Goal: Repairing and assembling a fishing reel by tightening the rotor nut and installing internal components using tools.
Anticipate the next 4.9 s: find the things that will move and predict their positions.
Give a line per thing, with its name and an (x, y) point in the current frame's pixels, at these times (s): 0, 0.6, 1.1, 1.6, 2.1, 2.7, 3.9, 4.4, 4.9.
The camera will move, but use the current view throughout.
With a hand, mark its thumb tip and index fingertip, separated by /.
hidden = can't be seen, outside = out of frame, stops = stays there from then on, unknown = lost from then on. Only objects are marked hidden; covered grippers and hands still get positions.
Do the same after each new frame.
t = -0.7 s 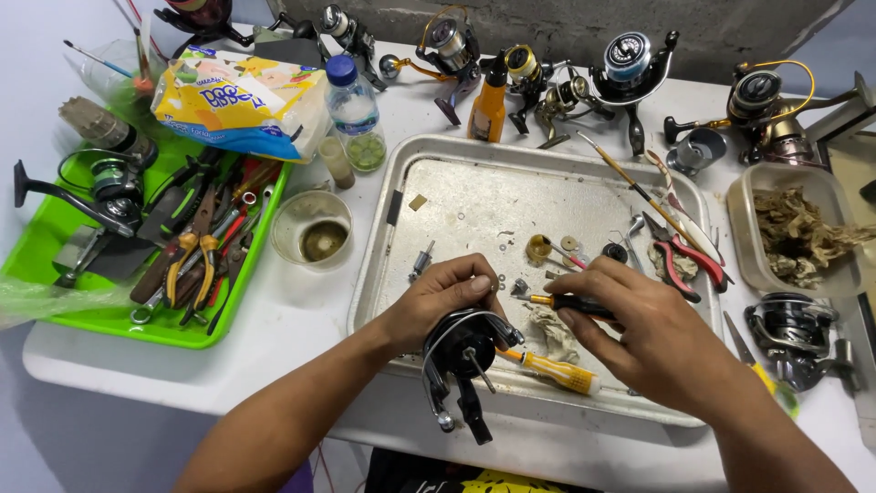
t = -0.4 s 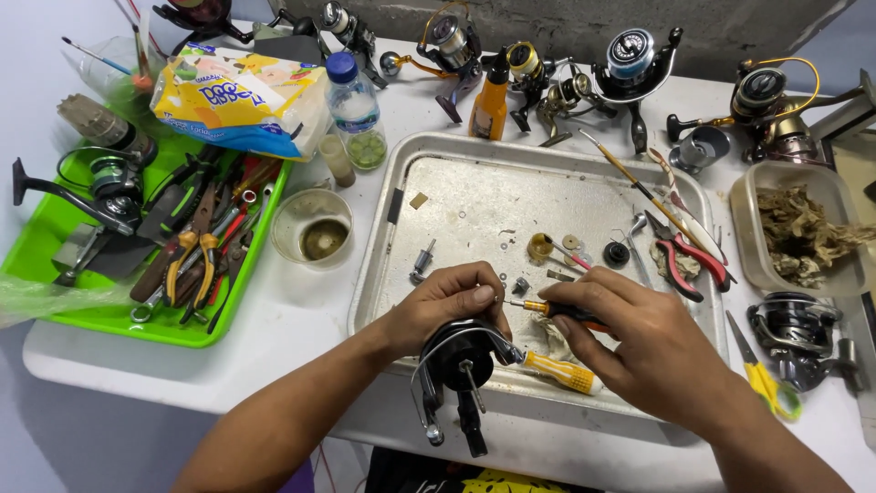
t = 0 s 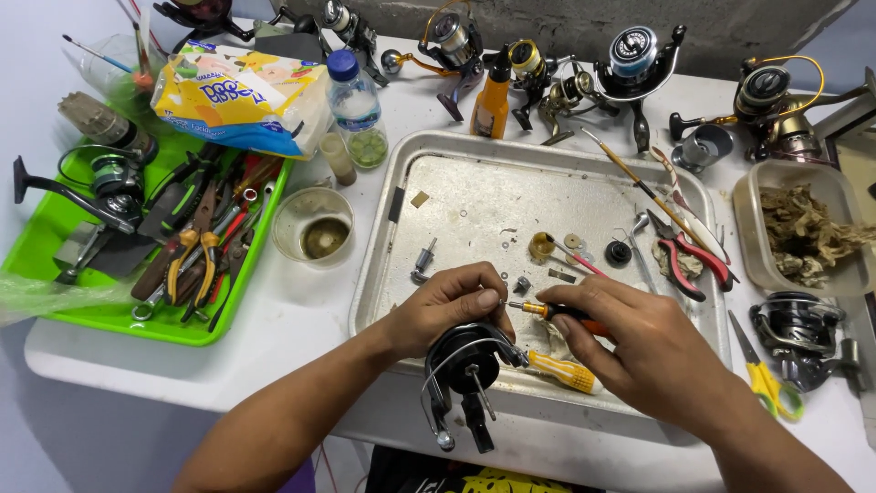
black spinning fishing reel: (467, 360) (477, 369) (458, 337) (446, 322) (441, 322) (450, 345) (468, 361) (467, 358) (476, 335)
black and orange screwdriver: (568, 316) (568, 334) (602, 298) (605, 319) stops
yellow screwdriver: (549, 367) (549, 367) (549, 367) (538, 365) (559, 325) (574, 332) hidden hidden hidden
left hand: (494, 299)/(500, 308) (507, 312)/(508, 324) (482, 269)/(483, 288) (469, 257)/(473, 271) (467, 259)/(472, 275) (484, 282)/(482, 299) (499, 303)/(496, 317) (499, 293)/(501, 315) (475, 257)/(497, 283)
right hand: (559, 327)/(545, 300) (540, 346)/(527, 304) (595, 317)/(612, 304) (523, 389)/(542, 372) (561, 353)/(548, 317) (563, 344)/(537, 311) (573, 337)/(513, 309) (561, 343)/(517, 311) (561, 383)/(515, 350)

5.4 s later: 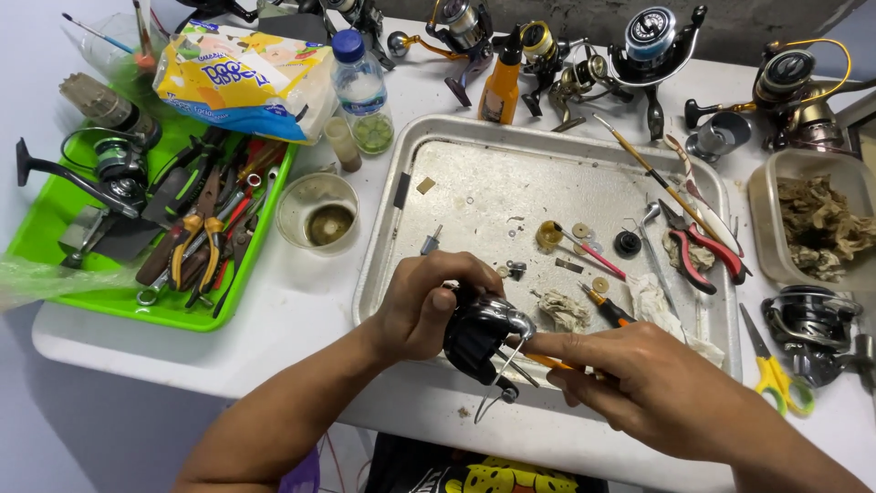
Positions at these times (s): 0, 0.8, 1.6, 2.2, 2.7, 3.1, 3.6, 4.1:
black spinning fishing reel: (480, 334) (490, 331) (487, 328) (484, 324) (489, 335) (480, 319) (438, 223) (450, 231)
yellow screwdriver: (568, 367) (569, 368) (549, 359) (530, 343) (566, 360) (597, 375) (657, 244) (669, 212)
left hand: (444, 296)/(484, 278) (454, 322)/(477, 288) (456, 336)/(475, 298) (454, 310)/(469, 284) (460, 342)/(478, 309) (439, 313)/(460, 280) (393, 181)/(433, 188) (427, 210)/(480, 195)
right hand: (567, 385)/(525, 349) (551, 372)/(514, 342) (541, 368)/(546, 374) (540, 355)/(558, 364) (530, 360)/(558, 387) (542, 349)/(562, 378) (642, 235)/(619, 190) (664, 258)/(673, 198)

